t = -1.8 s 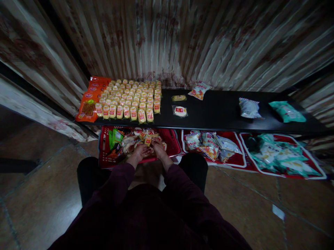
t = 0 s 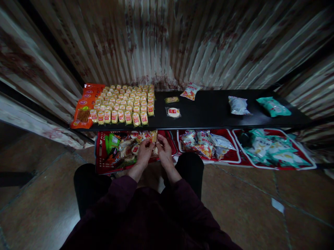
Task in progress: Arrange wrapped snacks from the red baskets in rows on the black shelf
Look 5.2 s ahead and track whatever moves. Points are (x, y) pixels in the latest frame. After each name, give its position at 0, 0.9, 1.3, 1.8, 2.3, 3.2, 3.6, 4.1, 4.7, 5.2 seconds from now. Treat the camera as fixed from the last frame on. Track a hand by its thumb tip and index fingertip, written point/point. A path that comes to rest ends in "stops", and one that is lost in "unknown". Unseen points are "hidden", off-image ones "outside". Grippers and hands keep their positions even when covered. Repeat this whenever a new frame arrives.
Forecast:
yellow wrapped cake with red label: (153, 138) (152, 139) (154, 136) (154, 134) (153, 132) (156, 129) (155, 125) (155, 116) (152, 115) (151, 115)
left hand: (154, 142)/(152, 139) (151, 144)/(151, 139) (152, 141)/(153, 135) (153, 139)/(154, 135) (154, 136)/(153, 134) (154, 137)/(155, 130) (152, 132)/(153, 125) (155, 125)/(155, 118) stops
right hand: (157, 141)/(157, 135) (158, 142)/(156, 137) (159, 142)/(159, 134) (160, 140)/(157, 134) (160, 139)/(157, 132) (158, 135)/(159, 129) (158, 130)/(158, 125) (158, 121)/(157, 117) stops

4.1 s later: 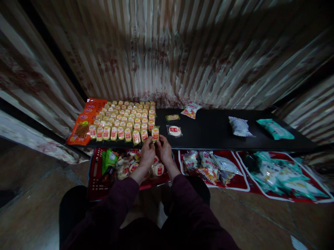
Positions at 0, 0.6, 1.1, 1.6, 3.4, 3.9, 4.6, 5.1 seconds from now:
right hand: (158, 140)/(158, 136) (155, 139)/(155, 134) (156, 139)/(155, 134) (156, 139)/(155, 134) (140, 166)/(138, 158) (142, 162)/(141, 157) (140, 159)/(140, 156) (141, 164)/(140, 162)

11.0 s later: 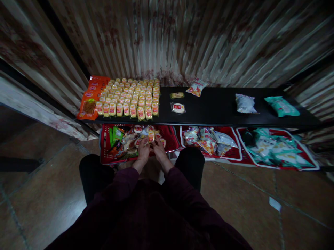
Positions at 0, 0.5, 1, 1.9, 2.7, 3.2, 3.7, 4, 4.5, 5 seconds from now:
yellow wrapped cake with red label: (151, 136) (152, 136) (157, 133) (163, 126) (158, 115) stops
left hand: (148, 145)/(149, 138) (150, 143)/(151, 137) (155, 141)/(155, 135) (160, 133)/(162, 127) (156, 122)/(158, 114) (154, 122)/(156, 115) (154, 122)/(158, 114) (153, 124)/(158, 116) stops
right hand: (151, 141)/(152, 135) (154, 140)/(154, 135) (158, 139)/(159, 134) (164, 129)/(165, 126) (160, 117)/(161, 115) (159, 117)/(160, 115) (158, 117)/(159, 114) (158, 117)/(160, 111) (159, 118)/(160, 113) (158, 119)/(159, 114)

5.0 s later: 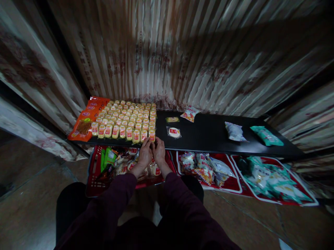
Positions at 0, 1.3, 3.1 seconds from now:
right hand: (154, 143)/(155, 138) (155, 146)/(155, 139) (143, 164)/(140, 159)

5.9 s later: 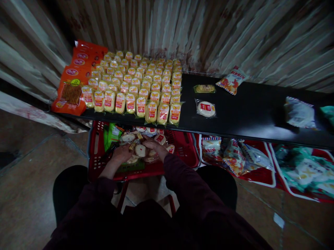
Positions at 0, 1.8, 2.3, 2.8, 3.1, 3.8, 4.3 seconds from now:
yellow wrapped cake with red label: hidden hidden hidden hidden (154, 154) (164, 147) (154, 157)
left hand: (132, 150)/(131, 147) (132, 146)/(131, 143) (135, 148)/(133, 144) (139, 149)/(138, 140) (144, 157)/(143, 143) (144, 156)/(148, 151) (143, 157)/(148, 157)
right hand: (148, 145)/(143, 138) (168, 146)/(166, 146) (163, 150)/(163, 146) unknown

